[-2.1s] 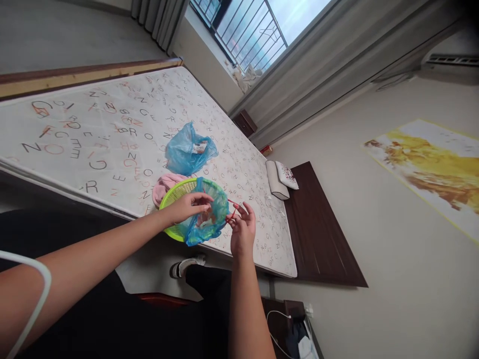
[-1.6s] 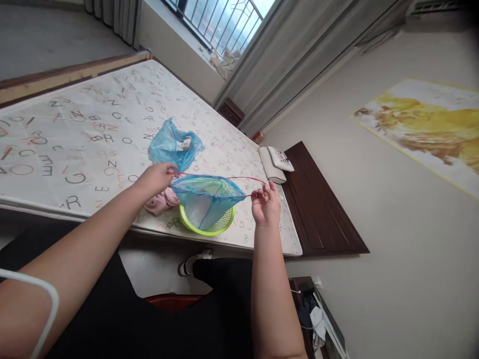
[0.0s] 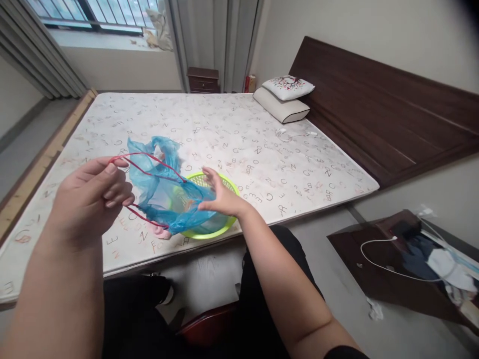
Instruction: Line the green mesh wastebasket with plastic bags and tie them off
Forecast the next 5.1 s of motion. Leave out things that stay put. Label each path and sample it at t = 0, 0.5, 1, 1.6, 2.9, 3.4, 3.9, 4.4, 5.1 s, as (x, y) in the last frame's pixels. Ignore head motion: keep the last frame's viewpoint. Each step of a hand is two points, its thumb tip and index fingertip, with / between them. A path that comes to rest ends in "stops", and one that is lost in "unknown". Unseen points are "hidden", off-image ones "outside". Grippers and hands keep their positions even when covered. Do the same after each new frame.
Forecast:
blue drawstring trash bag: (174, 199) (193, 206) (186, 221) (194, 207) (201, 216) (206, 215) (206, 210) (202, 217) (200, 220)
left hand: (123, 169)/(123, 167) (85, 159)/(80, 155) (177, 192)/(183, 191) (145, 170)/(142, 178) (196, 203)/(197, 198) (204, 200)/(200, 212) (178, 185)/(176, 193) (176, 180)/(174, 185) (182, 202)/(182, 205)
right hand: (195, 209)/(196, 179) (213, 207)/(209, 199) (175, 194)/(168, 180) (238, 151)/(235, 155) (208, 166)/(212, 172) (216, 171)/(218, 172) (221, 168)/(216, 168) (200, 209)/(196, 210) (189, 206)/(185, 195)

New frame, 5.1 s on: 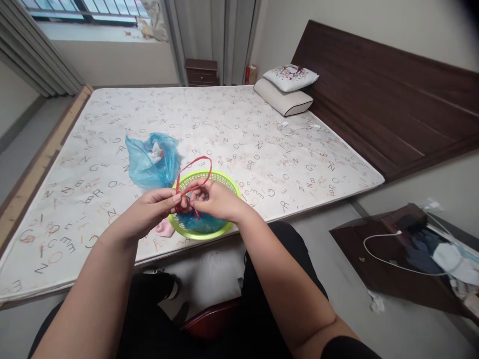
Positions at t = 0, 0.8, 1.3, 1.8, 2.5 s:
blue drawstring trash bag: (201, 219) (199, 215) (202, 217) (209, 211) (207, 204)
left hand: (181, 201)/(181, 204) (182, 188)/(189, 191) (196, 199)/(201, 203) (207, 216)/(209, 221) (175, 184)/(175, 190)
right hand: (188, 205)/(184, 193) (187, 197)/(190, 199) (190, 182)/(194, 193) (242, 166)/(246, 164) (248, 163)/(247, 161)

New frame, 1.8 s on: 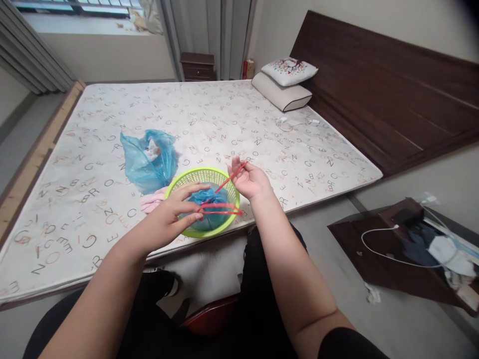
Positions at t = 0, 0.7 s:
left hand: (204, 214)/(206, 219) (171, 182)/(171, 188)

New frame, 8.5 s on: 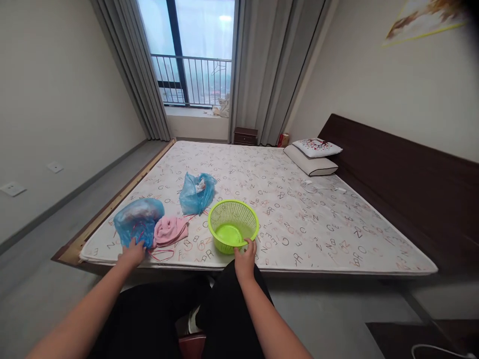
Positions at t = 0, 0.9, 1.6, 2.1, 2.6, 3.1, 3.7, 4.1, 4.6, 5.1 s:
green mesh wastebasket: (233, 225) (267, 221) stops
blue drawstring trash bag: (197, 193) (197, 193) (196, 195) (192, 204) (190, 215) (188, 219) (196, 217) (199, 213) stops
white and black plastic bag bundle: (200, 186) (200, 186) (199, 188) (195, 201) (196, 211) (200, 211) (206, 211) (208, 209) (212, 212) hidden
left hand: (152, 247)/(148, 246) (192, 275)/(195, 273) (194, 271)/(198, 270) (194, 253)/(199, 250) unknown
right hand: (238, 248)/(244, 240) (205, 259)/(217, 243) (198, 216)/(199, 215) (199, 224)/(200, 221) (195, 231)/(199, 227) (192, 225)/(198, 224) (208, 216)/(210, 217) (206, 214)/(207, 216) (214, 217)/(214, 219) (208, 214)/(209, 215)

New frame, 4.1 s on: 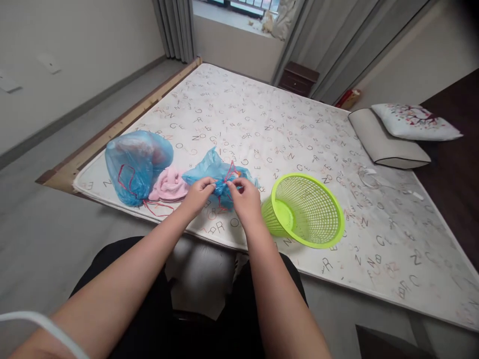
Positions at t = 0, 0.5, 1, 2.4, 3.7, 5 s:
blue drawstring trash bag: (218, 177) (224, 181) (220, 181) (220, 184) (228, 181) (223, 188)
left hand: (216, 185)/(213, 190) (217, 196)/(213, 200) (221, 192)/(220, 191) (218, 191)/(218, 194) (201, 174)/(224, 188) (202, 180)/(206, 179)
right hand: (229, 183)/(230, 186) (239, 189)/(238, 192) (233, 184)/(234, 185) (237, 183)/(238, 184) (239, 176)/(236, 183) (246, 182)/(246, 183)

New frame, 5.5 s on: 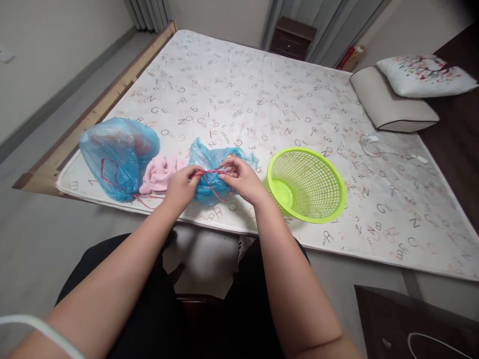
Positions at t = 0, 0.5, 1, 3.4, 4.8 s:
blue drawstring trash bag: (216, 170) (208, 172) (219, 183) (209, 174) (210, 210)
white and black plastic bag bundle: (226, 157) (224, 158) (234, 166) (235, 162) (219, 168)
right hand: (220, 176)/(220, 167) (243, 169)/(237, 165) (229, 181)/(224, 182) (231, 165)/(228, 153) unknown

